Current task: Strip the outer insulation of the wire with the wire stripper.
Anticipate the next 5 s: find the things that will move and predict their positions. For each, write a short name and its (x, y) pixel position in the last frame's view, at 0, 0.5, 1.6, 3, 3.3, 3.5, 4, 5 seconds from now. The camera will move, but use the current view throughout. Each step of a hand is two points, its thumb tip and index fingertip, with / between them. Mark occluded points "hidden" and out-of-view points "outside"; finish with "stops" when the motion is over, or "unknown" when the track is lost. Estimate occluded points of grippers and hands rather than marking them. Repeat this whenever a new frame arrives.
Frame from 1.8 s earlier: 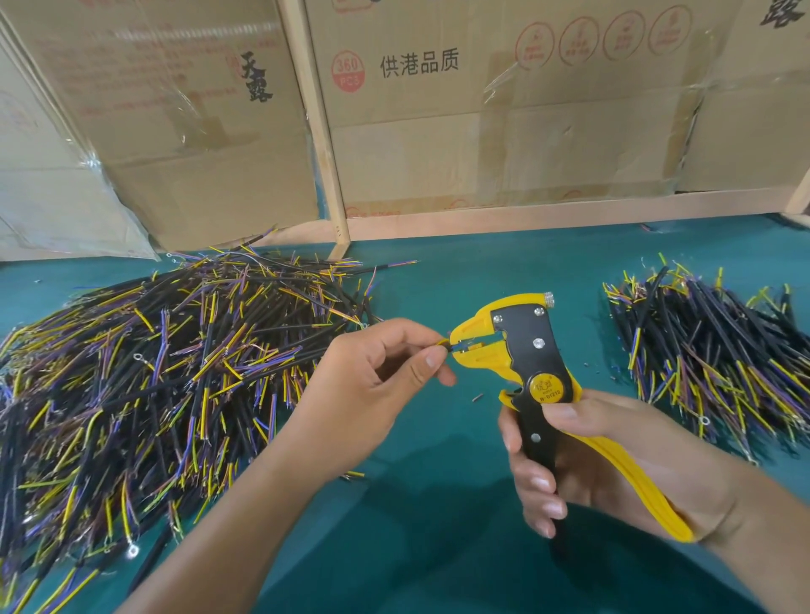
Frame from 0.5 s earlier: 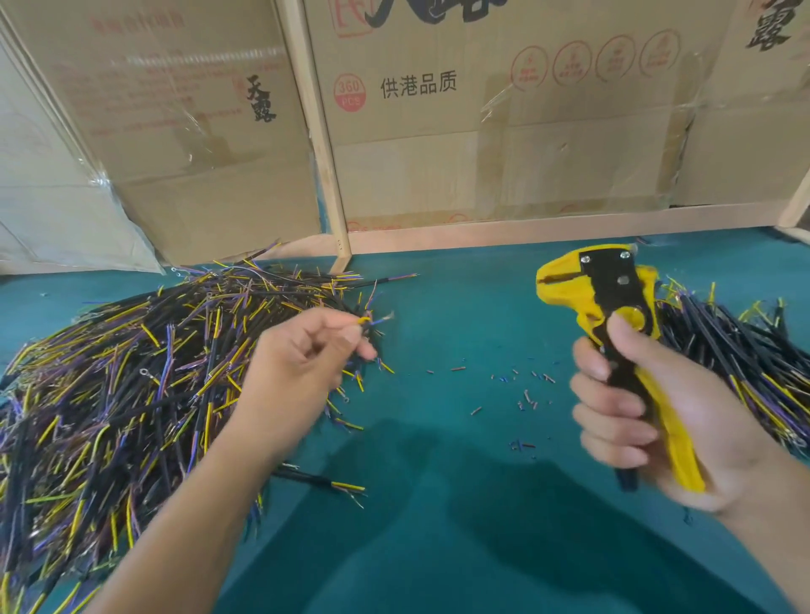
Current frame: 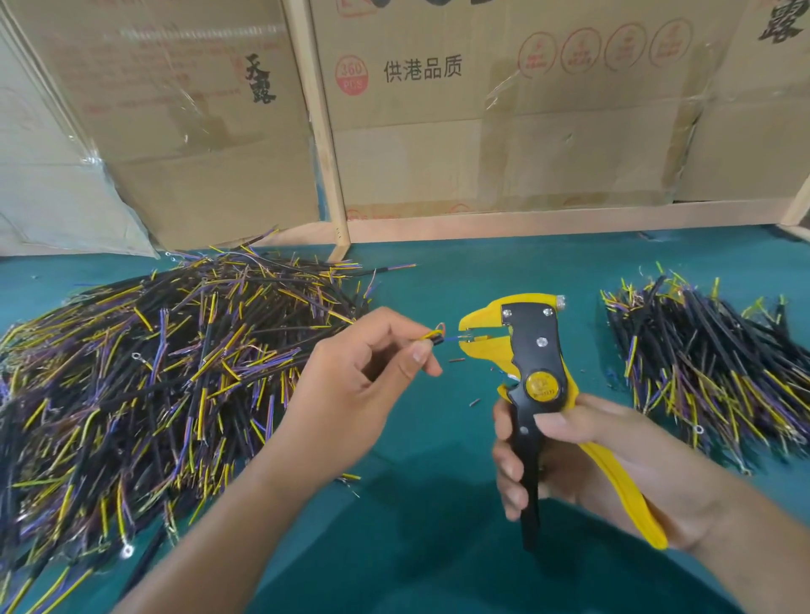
yellow and black wire stripper: (583, 365) (541, 397) (541, 392) hidden hidden hidden hidden (537, 375)
black sleeved wire with colored leads: (428, 338) (439, 343) (439, 349) hidden hidden hidden hidden (447, 382)
left hand: (423, 346)/(430, 353) (435, 349)/(440, 361) (434, 356)/(440, 368) unknown

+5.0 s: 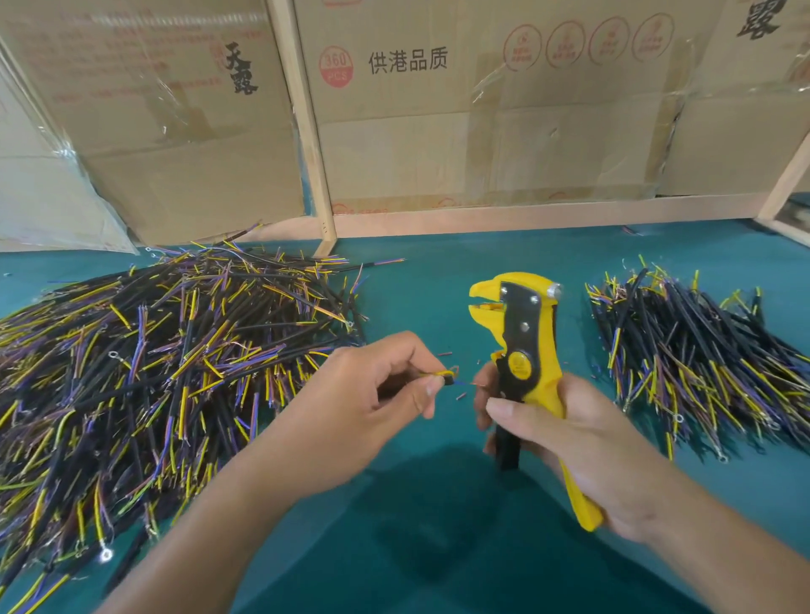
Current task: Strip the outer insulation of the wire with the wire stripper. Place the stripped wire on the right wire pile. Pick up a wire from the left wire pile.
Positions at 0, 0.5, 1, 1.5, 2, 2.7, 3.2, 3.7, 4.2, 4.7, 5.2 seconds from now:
yellow and black wire stripper: (523, 367) (528, 382) (530, 381) (527, 377) (544, 358) (542, 377) (543, 391) (544, 406) (531, 376) (523, 379) (522, 381)
black sleeved wire with colored leads: (433, 376) (434, 387) (421, 397) (432, 392) (414, 362) (589, 274) hidden hidden hidden hidden hidden
left hand: (437, 381)/(434, 395) (450, 391)/(453, 406) (463, 397)/(462, 364) (452, 394)/(450, 403) (441, 368)/(436, 368) (628, 265)/(620, 293) unknown
right hand: (482, 414)/(473, 395) (494, 402)/(494, 414) (496, 400)/(494, 410) (488, 400)/(497, 422) (499, 380)/(504, 388) (496, 398)/(510, 404) unknown

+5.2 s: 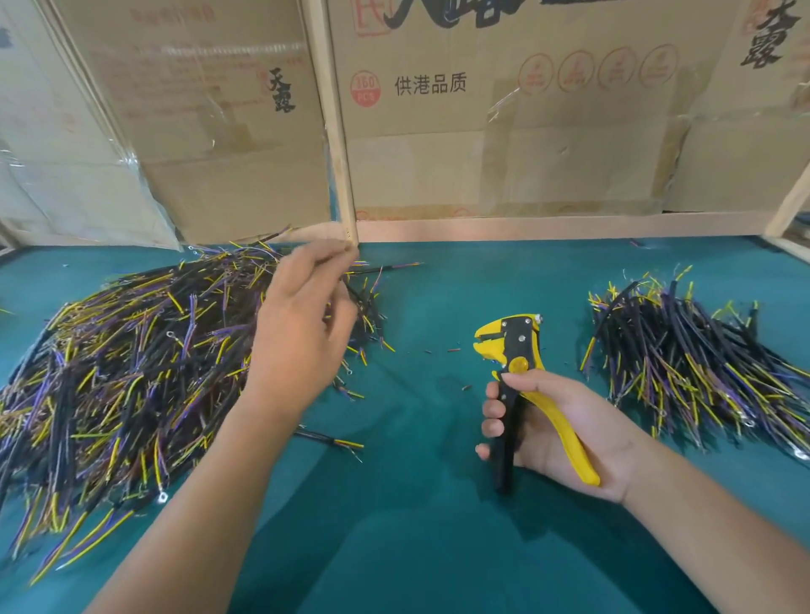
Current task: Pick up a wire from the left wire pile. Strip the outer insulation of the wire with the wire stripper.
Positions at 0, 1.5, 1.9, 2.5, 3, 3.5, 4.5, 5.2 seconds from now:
yellow and black wire stripper: (519, 371) (519, 371) (519, 371) (517, 370) (515, 371) (512, 375) (577, 345) (561, 354)
black sleeved wire with ring terminal: (344, 281) (364, 268) (349, 285) (398, 302) (416, 307) (459, 335) (483, 361) (468, 374)
left hand: (337, 282)/(349, 250) (367, 300)/(362, 298) (357, 287)/(360, 309) (408, 309)/(414, 327) (427, 321)/(431, 340) (471, 359)/(466, 373) (398, 295)/(381, 286) (472, 373)/(463, 389)
right hand: (494, 381)/(490, 396) (494, 382)/(486, 400) (494, 382)/(487, 400) (495, 380)/(487, 399) (489, 388)/(479, 400) (468, 388)/(457, 396) (533, 349)/(529, 355) (521, 357)/(514, 366)

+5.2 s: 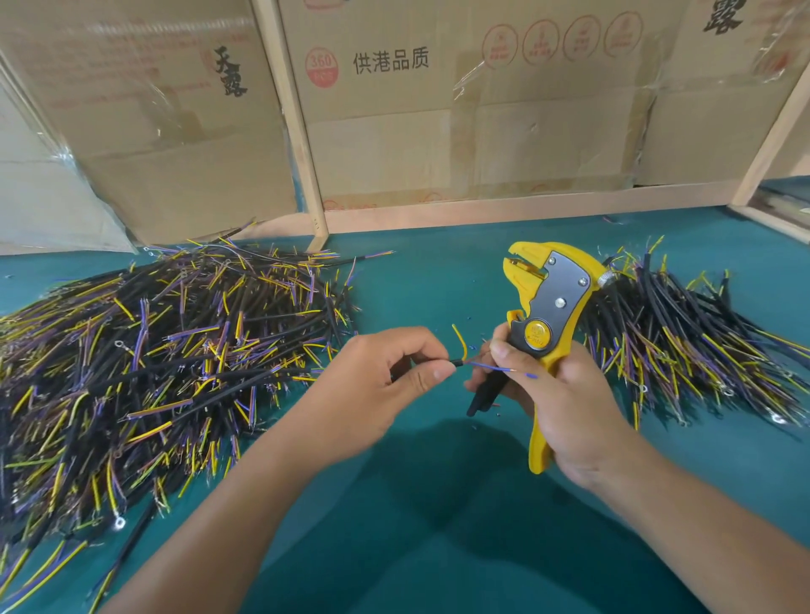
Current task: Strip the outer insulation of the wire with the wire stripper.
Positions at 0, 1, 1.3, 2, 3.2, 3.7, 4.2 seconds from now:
yellow and black wire stripper: (538, 335) (530, 342) (543, 325) (489, 365) (504, 357) (506, 356) (529, 330)
black sleeved wire with ring terminal: (443, 363) (426, 366) (415, 348) (407, 319) (403, 327) (399, 336) (337, 309)
left hand: (448, 362)/(439, 380) (452, 365)/(462, 367) (429, 346)/(440, 349) (392, 316)/(409, 318) (405, 326)/(414, 324) (411, 336)/(416, 335) (371, 302)/(372, 303)
right hand: (497, 342)/(491, 351) (491, 351)/(479, 353) (506, 334)/(499, 349) (459, 399)/(448, 403) (465, 368)/(484, 410) (470, 360)/(494, 407) (483, 340)/(490, 369)

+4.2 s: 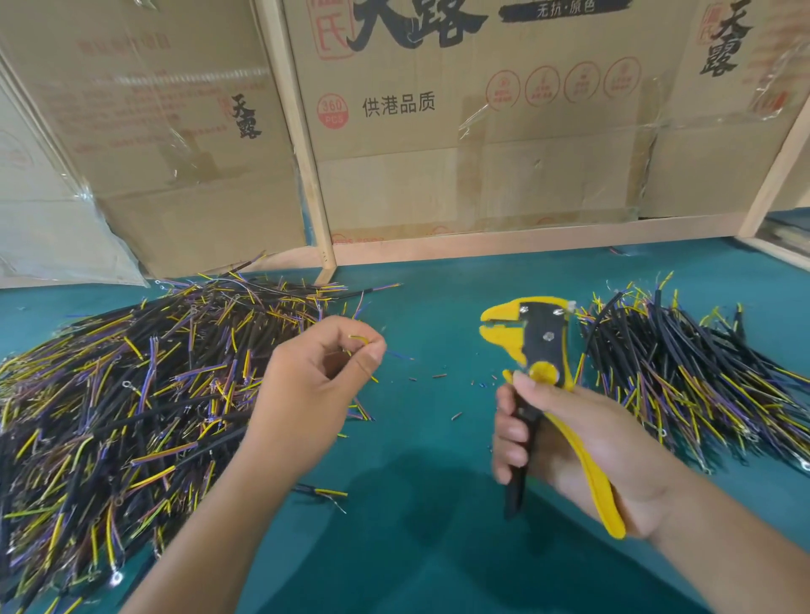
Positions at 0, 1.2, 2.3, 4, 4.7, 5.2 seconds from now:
yellow and black wire stripper: (543, 376) hidden (518, 401) hidden (522, 403) (510, 406)
black sleeved wire with ring terminal: (347, 352) (386, 361) (371, 371) hidden (359, 377) (342, 373)
left hand: (381, 345)/(382, 346) (412, 355)/(404, 363) (407, 369)/(410, 374) unknown

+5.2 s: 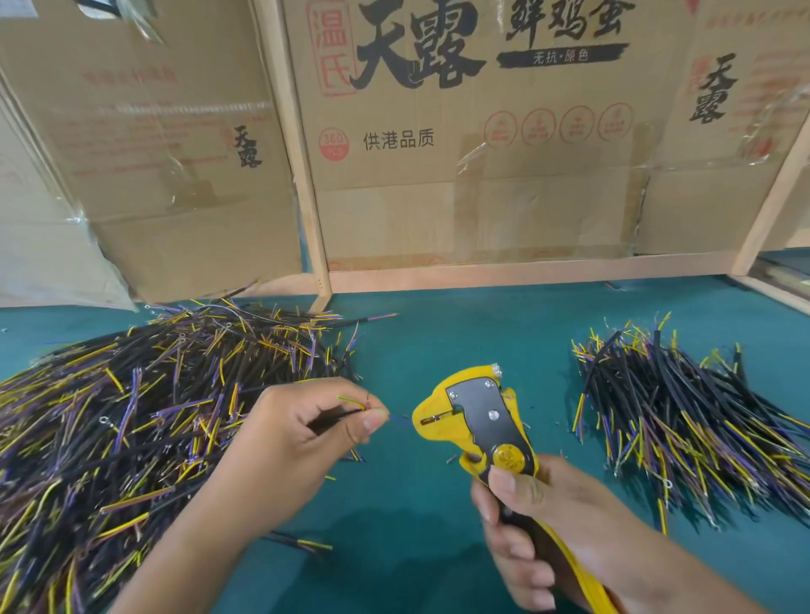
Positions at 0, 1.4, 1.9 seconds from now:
yellow and black wire stripper: (509, 460) (502, 480) (506, 494)
black sleeved wire with ring terminal: (332, 417) (360, 426) (362, 433)
left hand: (381, 413)/(380, 425) (403, 428)/(405, 439) (409, 436)/(410, 447)
right hand: (480, 480)/(488, 522) (472, 527)/(455, 525) (467, 530)/(465, 537)

